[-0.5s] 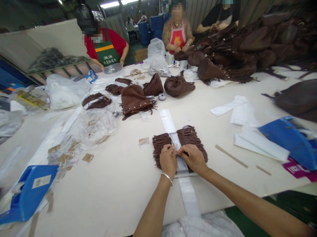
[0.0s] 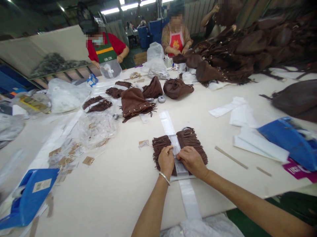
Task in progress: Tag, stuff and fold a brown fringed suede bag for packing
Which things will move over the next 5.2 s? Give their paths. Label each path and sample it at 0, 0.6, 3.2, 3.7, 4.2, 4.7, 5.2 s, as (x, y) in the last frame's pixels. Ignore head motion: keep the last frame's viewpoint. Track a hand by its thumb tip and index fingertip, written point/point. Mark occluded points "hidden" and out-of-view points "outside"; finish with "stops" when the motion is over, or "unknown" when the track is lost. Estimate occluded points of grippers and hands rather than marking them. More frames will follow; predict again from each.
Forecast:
white wrapping strip: (175, 147) (177, 149) hidden hidden (177, 154) (175, 148) (175, 148)
piece of clear tape: hidden hidden outside outside (244, 153) (176, 153) hidden
right hand: (180, 157)/(179, 160) (181, 159)/(179, 162) outside outside (238, 158)/(231, 156) (181, 159)/(179, 156) (176, 156)/(180, 162)

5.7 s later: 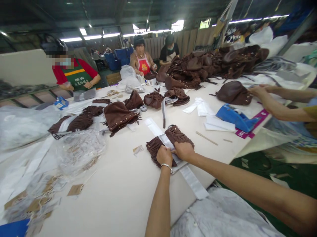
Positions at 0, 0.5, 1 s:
right hand: (172, 151)/(177, 147) (177, 150)/(181, 148) (179, 156)/(174, 149)

